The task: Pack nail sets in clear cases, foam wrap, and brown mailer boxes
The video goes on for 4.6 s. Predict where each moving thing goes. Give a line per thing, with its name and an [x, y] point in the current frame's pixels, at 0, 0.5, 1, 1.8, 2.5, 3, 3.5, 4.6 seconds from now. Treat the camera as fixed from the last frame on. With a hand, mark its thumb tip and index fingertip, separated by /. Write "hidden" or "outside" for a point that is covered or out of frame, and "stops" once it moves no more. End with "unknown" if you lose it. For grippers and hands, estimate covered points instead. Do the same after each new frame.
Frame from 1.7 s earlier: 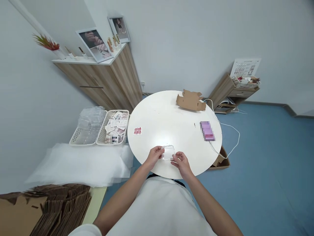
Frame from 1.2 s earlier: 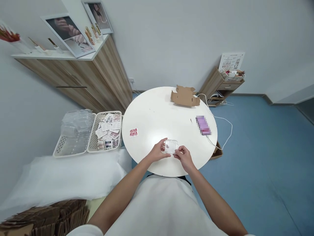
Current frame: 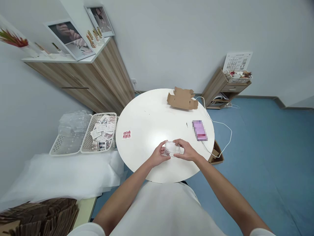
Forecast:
clear plastic hinged case: [171, 149] [170, 152] [170, 152] [166, 148] [167, 148] [167, 144] stops
left hand: [171, 158]/[168, 141] [168, 159]/[166, 154] [167, 162]/[166, 159] [161, 155]/[160, 150] [163, 157]/[163, 150] [159, 159]/[159, 152] [143, 160]/[143, 155] [124, 141]/[125, 134]
right hand: [176, 156]/[174, 146] [176, 146]/[176, 145] [175, 138]/[175, 143] [171, 152]/[171, 149] [173, 155]/[173, 150] [173, 155]/[175, 150] [157, 151]/[156, 150] [131, 140]/[131, 132]

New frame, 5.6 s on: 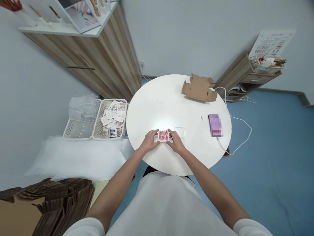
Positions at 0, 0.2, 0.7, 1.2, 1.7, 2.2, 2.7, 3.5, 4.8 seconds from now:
clear plastic hinged case: [180, 134] [180, 134] [180, 134] [180, 139] [180, 140] [179, 145] [180, 153] [182, 158] [176, 155]
card of red press-on nails: [163, 136] [177, 142] [180, 143] [180, 143] [180, 143] [179, 148] [179, 157] [182, 162] [176, 155]
left hand: [160, 142]/[160, 130] [173, 148]/[173, 136] [177, 150]/[177, 139] [176, 149]/[177, 139] [176, 151]/[175, 144] [174, 150]/[173, 147] [173, 159]/[173, 155] [174, 163]/[174, 158] [171, 160]/[171, 152]
right hand: [167, 142]/[168, 129] [180, 148]/[180, 136] [183, 150]/[183, 139] [183, 150]/[183, 138] [185, 150]/[186, 140] [184, 156]/[185, 146] [190, 155]/[187, 148] [192, 152]/[189, 148] [184, 162]/[184, 155]

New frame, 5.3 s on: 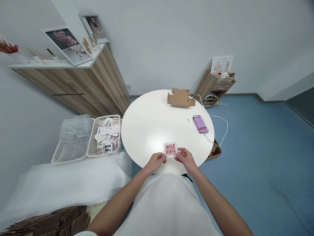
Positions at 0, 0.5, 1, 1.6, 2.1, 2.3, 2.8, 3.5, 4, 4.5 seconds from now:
clear plastic hinged case: [170, 149] [170, 150] [173, 147] [172, 144] [154, 143] [142, 142] [132, 139] stops
card of red press-on nails: [170, 149] [170, 150] [173, 147] [172, 144] [154, 143] [142, 142] [132, 139] stops
left hand: [166, 156]/[167, 161] [166, 156]/[166, 161] [168, 154]/[166, 147] [170, 150]/[166, 146] [152, 150]/[149, 146] [140, 148]/[137, 143] [131, 144]/[128, 140] [133, 147]/[126, 142] [125, 176]/[122, 172] [109, 192]/[103, 189]
right hand: [178, 154]/[178, 150] [176, 154]/[177, 151] [179, 152]/[180, 149] [180, 148]/[179, 142] [161, 146]/[160, 141] [148, 144]/[148, 140] [137, 141]/[137, 137] [137, 142]/[139, 137] [142, 158]/[141, 155] [116, 178]/[115, 172]

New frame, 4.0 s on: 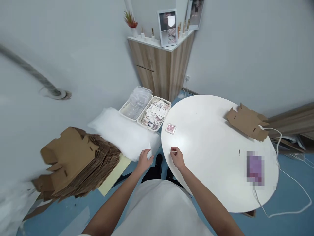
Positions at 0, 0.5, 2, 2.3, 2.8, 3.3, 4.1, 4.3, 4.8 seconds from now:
white foam wrap sheet: hidden [122, 134] [117, 133] [118, 130] [119, 132] [125, 127] [199, 158] [206, 159] [209, 159]
left hand: [152, 156]/[151, 150] [137, 157]/[134, 151] [135, 150]/[134, 143] [136, 148]/[133, 141] [134, 151]/[132, 146] [134, 147]/[130, 142] [186, 156]/[181, 143] [191, 161]/[187, 148] [193, 164]/[192, 153]
right hand: [172, 153]/[171, 149] [146, 152]/[147, 146] [134, 133]/[135, 133] [136, 131]/[136, 130] [137, 134]/[136, 135] [141, 130]/[138, 129] [219, 170]/[218, 163] [220, 177]/[219, 169] [220, 177]/[220, 171]

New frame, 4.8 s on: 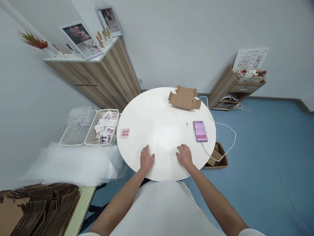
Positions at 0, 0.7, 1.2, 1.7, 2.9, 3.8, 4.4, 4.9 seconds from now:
clear plastic hinged case: [125, 133] [125, 133] [125, 133] [123, 133] [166, 147] [153, 164] stops
card of red press-on nails: [125, 133] [125, 133] [125, 133] [122, 133] [166, 147] [153, 164] stops
left hand: [153, 154]/[149, 145] [158, 158]/[158, 150] [136, 147]/[130, 139] [123, 142]/[121, 135] [159, 156]/[162, 149] [156, 168]/[158, 166] [150, 170]/[153, 171] [151, 158]/[152, 156]
right hand: [178, 152]/[177, 147] [176, 146]/[175, 140] [154, 142]/[155, 136] [129, 140]/[130, 133] [174, 157]/[170, 151] [171, 168]/[170, 167] [168, 180]/[169, 173] [176, 163]/[175, 166]

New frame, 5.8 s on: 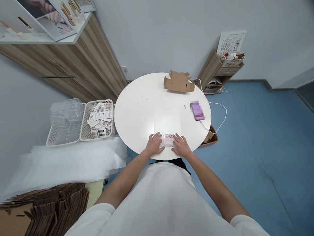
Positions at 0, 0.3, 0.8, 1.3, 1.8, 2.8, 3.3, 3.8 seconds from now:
clear plastic hinged case: [169, 139] [169, 139] [170, 149] [170, 142] [169, 137] [169, 138] [168, 148] [169, 142]
card of red press-on nails: [169, 139] [169, 139] [170, 149] hidden hidden hidden hidden hidden
white foam wrap sheet: [167, 128] [168, 129] [166, 133] [166, 131] [166, 131] [167, 131] [166, 138] [166, 136]
left hand: [164, 148]/[165, 144] [165, 147]/[168, 142] [164, 154]/[165, 149] [164, 146]/[166, 142] [159, 138]/[157, 140] [163, 148]/[167, 139] [163, 154]/[165, 147] [162, 144]/[162, 143]
right hand: [174, 149]/[172, 145] [173, 147]/[171, 143] [173, 154]/[172, 150] [172, 143]/[173, 143] [173, 136]/[173, 138] [171, 149]/[171, 142] [173, 154]/[171, 149] [172, 143]/[172, 143]

